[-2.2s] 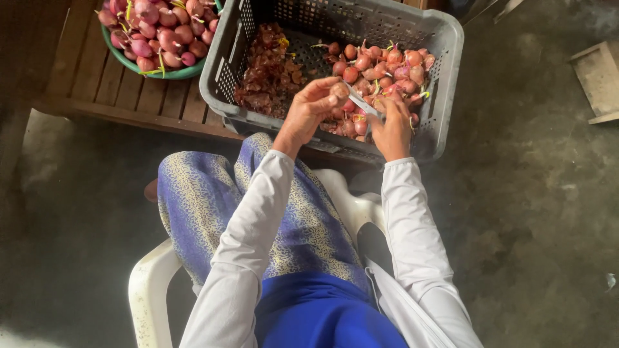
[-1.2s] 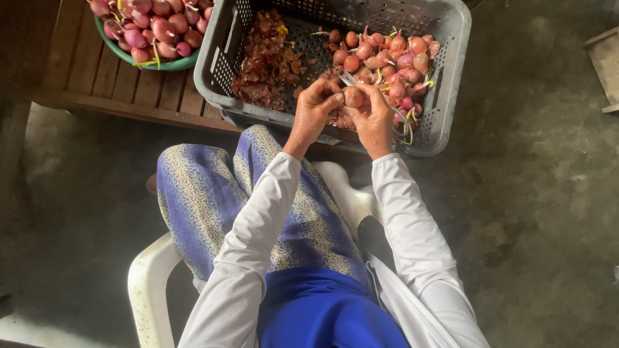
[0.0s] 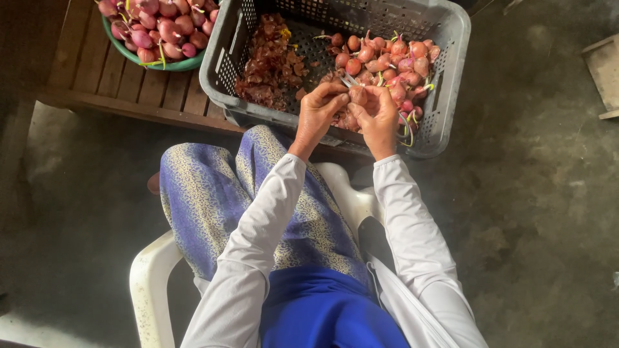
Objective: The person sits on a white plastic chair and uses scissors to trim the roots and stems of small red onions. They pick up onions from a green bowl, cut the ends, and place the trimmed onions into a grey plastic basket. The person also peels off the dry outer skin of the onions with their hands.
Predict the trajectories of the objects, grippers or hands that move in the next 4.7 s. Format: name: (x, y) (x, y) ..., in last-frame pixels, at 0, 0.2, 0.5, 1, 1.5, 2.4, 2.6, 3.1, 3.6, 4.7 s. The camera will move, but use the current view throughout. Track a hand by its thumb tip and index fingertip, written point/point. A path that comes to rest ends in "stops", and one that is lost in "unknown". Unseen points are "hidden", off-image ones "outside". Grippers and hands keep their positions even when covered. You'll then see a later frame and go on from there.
right hand: (347, 103)/(361, 87) (348, 105)/(361, 89) (353, 101)/(362, 85) (361, 96)/(369, 85) (366, 95)/(365, 90) (355, 101)/(362, 88) (366, 95)/(364, 88) (361, 98)/(354, 90) (358, 98)/(357, 87) (355, 103)/(359, 87)

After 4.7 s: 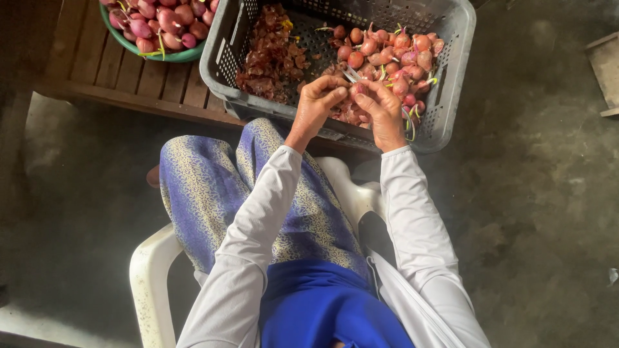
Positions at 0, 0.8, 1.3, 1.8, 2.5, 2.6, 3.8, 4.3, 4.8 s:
left hand: (350, 90)/(350, 83) (343, 92)/(346, 85) (349, 93)/(347, 89) (349, 94)/(346, 91) (338, 85)/(334, 72) (351, 87)/(348, 75) (348, 94)/(344, 83) (347, 91)/(346, 88) (339, 84)/(338, 83)
right hand: (356, 95)/(361, 79) (353, 95)/(355, 81) (350, 99)/(359, 80) (348, 98)/(361, 79) (374, 91)/(367, 75) (367, 93)/(364, 75) (369, 87)/(368, 74) (364, 87)/(364, 84) (372, 84)/(365, 81)

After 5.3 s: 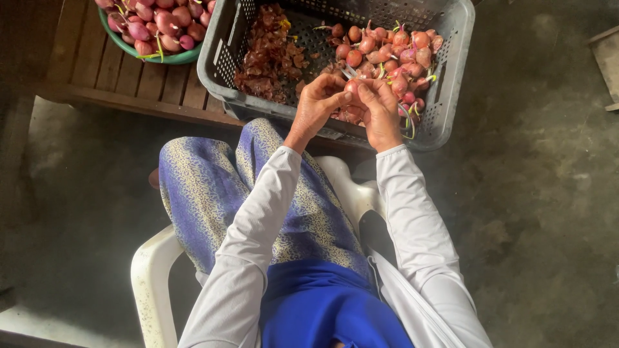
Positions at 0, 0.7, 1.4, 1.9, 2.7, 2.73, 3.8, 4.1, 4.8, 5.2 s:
left hand: (352, 96)/(345, 83) (347, 90)/(344, 86) (352, 96)/(345, 82) (349, 98)/(343, 82) (338, 88)/(334, 76) (342, 90)/(338, 77) (346, 92)/(345, 87) (337, 85)/(336, 81) (342, 84)/(339, 80) (337, 83)/(341, 80)
right hand: (361, 85)/(361, 83) (366, 84)/(364, 89) (359, 86)/(362, 85) (359, 85)/(363, 86) (374, 82)/(362, 90) (372, 82)/(361, 89) (366, 83)/(355, 88) (367, 83)/(355, 92) (362, 84)/(358, 89) (360, 85)/(357, 91)

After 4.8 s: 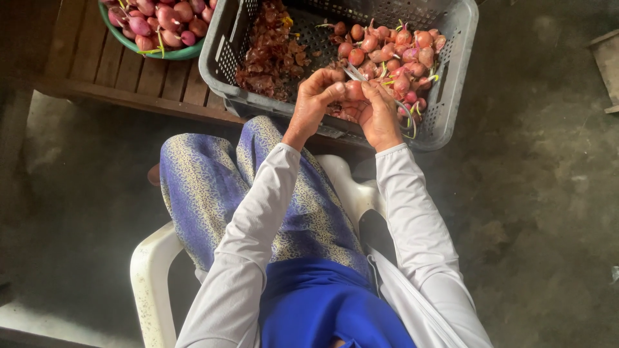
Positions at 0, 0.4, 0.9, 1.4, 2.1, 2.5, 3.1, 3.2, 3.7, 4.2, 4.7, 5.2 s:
grey-handled metal scissors: (375, 90) (374, 89) (375, 91) (375, 93) (382, 91) (372, 91) (375, 80) (364, 84) (349, 90) (346, 92) (353, 91) (350, 95)
small red onion: (353, 91) (351, 90) (356, 95) (351, 93) (345, 85) (333, 77) (323, 71) (323, 69) (319, 71) (320, 78) stops
left hand: (344, 82)/(342, 78) (339, 81)/(343, 78) (340, 86)/(342, 83) (349, 86)/(348, 80) (347, 84)/(347, 74) (327, 76)/(332, 69) (318, 72)/(320, 56) (315, 71)/(317, 57) (308, 66)/(321, 55) (315, 72)/(327, 57) (308, 68)/(323, 61) (313, 70)/(328, 61)
right hand: (364, 82)/(361, 88) (362, 83)/(359, 89) (364, 88)/(364, 88) (345, 102)/(358, 80) (359, 85)/(355, 72) (384, 119)/(384, 90) (388, 109)/(380, 103) (382, 114)/(380, 113) (350, 143)/(379, 114) (349, 141)/(374, 121) (349, 142)/(382, 120) (349, 140)/(379, 122)

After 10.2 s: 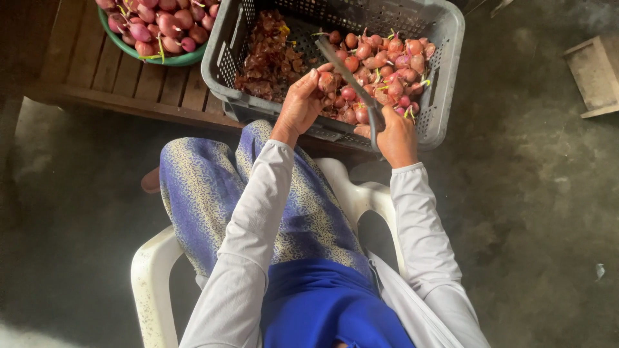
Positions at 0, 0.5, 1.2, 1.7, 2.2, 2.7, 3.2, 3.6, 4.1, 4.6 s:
grey-handled metal scissors: (363, 94) (353, 99) (350, 97) (353, 98) (353, 98) (349, 99) (368, 86) (355, 98) (386, 80) (371, 84)
small red onion: (328, 81) (322, 80) (319, 79) (322, 83) (321, 81) (318, 81) (322, 77) (320, 77) (320, 76) (312, 78)
left hand: (316, 71)/(333, 65) (316, 76)/(328, 64) (310, 72)/(327, 69) (311, 69)/(323, 80) (306, 67)/(327, 72) (304, 66)/(320, 80) (311, 72)/(322, 65) (317, 75)/(320, 64) (309, 71)/(320, 63) (297, 69)/(307, 60)
right hand: (353, 130)/(383, 126) (344, 140)/(379, 125) (344, 140)/(379, 118) (354, 133)/(381, 122) (344, 140)/(379, 122) (345, 139)/(378, 124) (354, 129)/(386, 119) (348, 142)/(383, 122) (370, 116)/(394, 108) (369, 119)/(386, 115)

